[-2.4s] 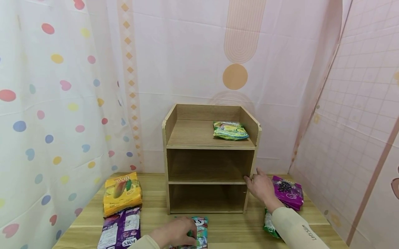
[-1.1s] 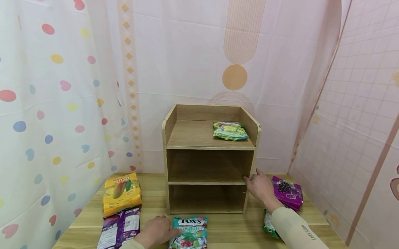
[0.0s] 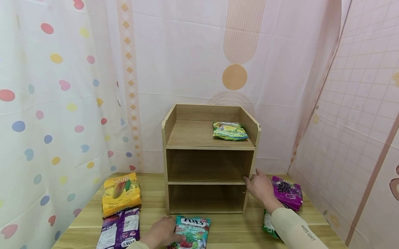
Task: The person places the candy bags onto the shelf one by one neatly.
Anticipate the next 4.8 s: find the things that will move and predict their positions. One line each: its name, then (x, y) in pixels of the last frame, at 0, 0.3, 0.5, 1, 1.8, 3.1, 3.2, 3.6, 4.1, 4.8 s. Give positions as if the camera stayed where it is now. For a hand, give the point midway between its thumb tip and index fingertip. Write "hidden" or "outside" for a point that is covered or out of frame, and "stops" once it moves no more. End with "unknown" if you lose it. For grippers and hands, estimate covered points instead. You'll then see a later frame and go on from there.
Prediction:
teal Fox's mint candy bag: (191, 233) (192, 233) (192, 233) (193, 233) (195, 233) (195, 232) (196, 231) (198, 223) (200, 206) (196, 187)
left hand: (171, 231) (173, 230) (173, 231) (174, 232) (178, 226) (181, 223) (182, 222) (184, 213) (182, 198) (174, 182)

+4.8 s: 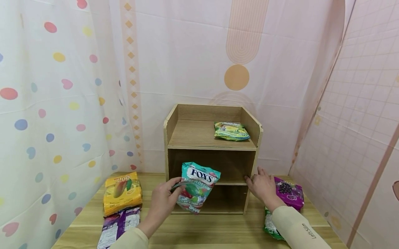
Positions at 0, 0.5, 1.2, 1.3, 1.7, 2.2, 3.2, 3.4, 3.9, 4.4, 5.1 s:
teal Fox's mint candy bag: (198, 187) (194, 176) (191, 157) (191, 154) (195, 141) (196, 136) (192, 139) stops
left hand: (176, 182) (172, 171) (171, 153) (171, 150) (174, 137) (175, 129) (190, 148) (186, 146) (188, 147) (186, 147) (187, 151)

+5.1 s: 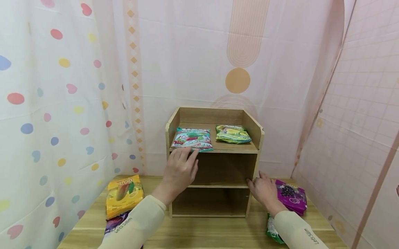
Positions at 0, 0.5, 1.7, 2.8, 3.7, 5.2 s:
left hand: (188, 154) (189, 155) (194, 152) (196, 151) (189, 152) (170, 155)

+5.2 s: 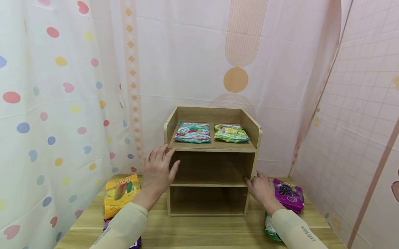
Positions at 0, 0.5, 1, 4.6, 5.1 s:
purple Fox's berries candy bag: (108, 225) (108, 225) (108, 225) (142, 231) (148, 228)
left hand: (168, 154) (154, 159) (140, 175) (127, 220) (138, 215)

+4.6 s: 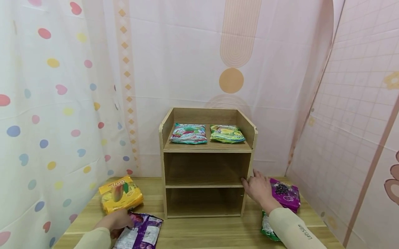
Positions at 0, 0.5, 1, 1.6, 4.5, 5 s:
purple Fox's berries candy bag: (138, 234) (144, 231) (155, 232) (165, 230) hidden (191, 234)
left hand: (123, 223) (134, 218) (146, 218) (158, 216) unknown

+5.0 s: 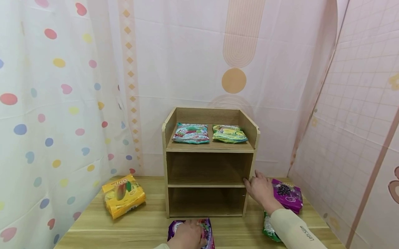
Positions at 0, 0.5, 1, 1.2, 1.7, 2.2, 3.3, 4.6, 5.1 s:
left hand: (192, 238) (196, 243) (193, 248) (191, 248) (185, 234) (168, 232) (174, 236) (176, 233) (177, 229)

